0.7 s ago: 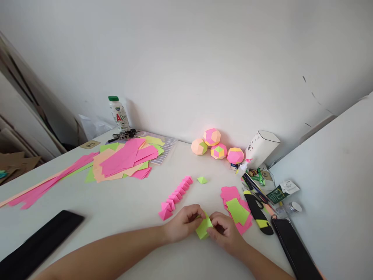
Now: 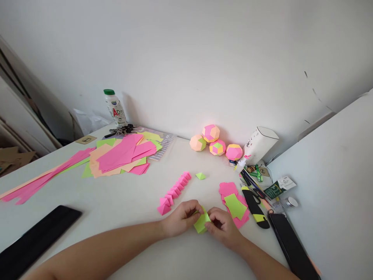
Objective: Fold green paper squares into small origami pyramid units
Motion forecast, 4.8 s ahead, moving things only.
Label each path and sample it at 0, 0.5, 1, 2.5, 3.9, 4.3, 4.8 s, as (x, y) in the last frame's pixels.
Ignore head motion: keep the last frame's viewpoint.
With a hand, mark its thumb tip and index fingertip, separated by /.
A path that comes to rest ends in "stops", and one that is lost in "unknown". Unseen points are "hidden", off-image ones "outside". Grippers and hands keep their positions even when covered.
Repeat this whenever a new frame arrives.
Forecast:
left hand: (204, 215)/(202, 218) (203, 215)/(202, 218) (203, 214)/(204, 215) (203, 221)/(210, 211) (203, 222)/(209, 225) (203, 224)/(208, 227) (204, 218)/(208, 215)
right hand: (206, 224)/(211, 230) (206, 224)/(211, 229) (207, 223)/(210, 229) (209, 217)/(208, 219) (209, 218)/(209, 217) (209, 218)/(209, 218) (209, 218)/(208, 211)

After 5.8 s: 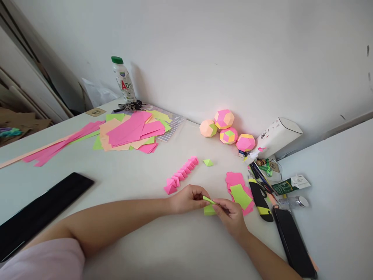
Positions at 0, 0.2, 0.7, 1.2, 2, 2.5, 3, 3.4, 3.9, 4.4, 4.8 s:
left hand: (211, 204)/(209, 204) (211, 203)/(209, 204) (210, 202)/(207, 206) (210, 201)/(205, 209) (206, 203)/(204, 204) (206, 197)/(202, 199) (209, 206)/(207, 207) (207, 201)/(202, 200) (208, 197)/(203, 197) (207, 190)/(203, 193) (210, 197)/(208, 193)
right hand: (214, 206)/(210, 202) (214, 206)/(210, 204) (214, 205)/(210, 204) (214, 205)/(211, 205) (213, 204)/(211, 206) (218, 202)/(220, 207) (213, 205)/(213, 208) (219, 202)/(220, 206) (217, 202)/(219, 207) (218, 200)/(223, 206) (216, 203)/(221, 208)

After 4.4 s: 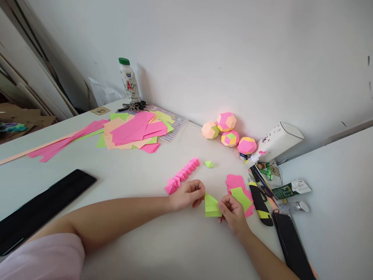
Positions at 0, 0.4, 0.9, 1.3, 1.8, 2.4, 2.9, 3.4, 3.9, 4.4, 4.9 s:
left hand: (208, 192)/(203, 195) (210, 199)/(209, 195) (211, 203)/(208, 199) (210, 206)/(209, 208) (212, 204)/(209, 209) (210, 201)/(204, 194) (209, 208)/(215, 194) (211, 205)/(215, 202) (210, 205)/(212, 208) (209, 207)/(211, 210) (209, 207)/(210, 212)
right hand: (219, 202)/(223, 208) (216, 205)/(221, 210) (214, 212)/(221, 215) (214, 216)/(220, 215) (211, 210)/(212, 198) (213, 207)/(215, 212) (214, 207)/(212, 210) (216, 205)/(216, 212) (217, 205)/(215, 200) (217, 204)/(215, 202) (216, 205)/(216, 204)

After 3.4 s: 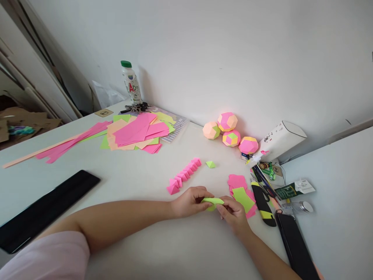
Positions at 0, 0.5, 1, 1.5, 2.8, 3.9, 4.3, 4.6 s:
green paper square: (212, 203) (212, 204) (212, 205) (212, 206) (211, 205) (210, 210) stops
left hand: (213, 205)/(216, 202) (211, 205)/(214, 208) (211, 207)/(213, 210) (211, 207)/(212, 212) (210, 204)/(210, 209) (212, 210)/(213, 212) stops
right hand: (218, 205)/(218, 212) (218, 205)/(217, 200) (219, 204)/(217, 202) (218, 205)/(218, 204) (223, 201)/(220, 203) (215, 209)/(212, 207) stops

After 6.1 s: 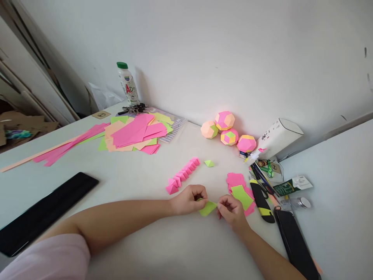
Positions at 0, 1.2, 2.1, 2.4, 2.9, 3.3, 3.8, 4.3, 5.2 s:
left hand: (206, 203)/(202, 204) (209, 204)/(208, 203) (209, 199)/(203, 199) (210, 203)/(206, 203) (212, 198)/(206, 200) (211, 197)/(204, 199) (211, 206)/(208, 207) (210, 217)/(207, 209) (209, 198)/(211, 191)
right hand: (218, 204)/(220, 209) (218, 204)/(219, 209) (227, 197)/(226, 203) (215, 205)/(215, 211) (216, 204)/(218, 210) (216, 205)/(218, 212) (215, 206)/(216, 212) (214, 206)/(215, 213) (216, 203)/(217, 210)

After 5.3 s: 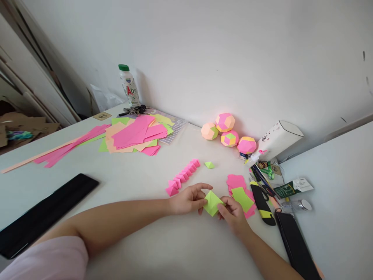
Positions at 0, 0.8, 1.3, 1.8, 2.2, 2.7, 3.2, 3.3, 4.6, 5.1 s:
left hand: (210, 202)/(213, 192) (210, 206)/(198, 209) (210, 205)/(206, 200) (209, 206)/(214, 198) (208, 206)/(217, 197) (211, 207)/(216, 201) (210, 208)/(216, 203) (211, 208)/(217, 204) (210, 210)/(215, 212) (210, 209)/(211, 215)
right hand: (218, 204)/(219, 211) (220, 201)/(221, 208) (213, 212)/(215, 214) (215, 206)/(218, 211) (215, 206)/(216, 209) (216, 205)/(220, 213) (217, 207)/(216, 217) (218, 207)/(217, 219) (217, 207)/(216, 207) (218, 206)/(216, 207)

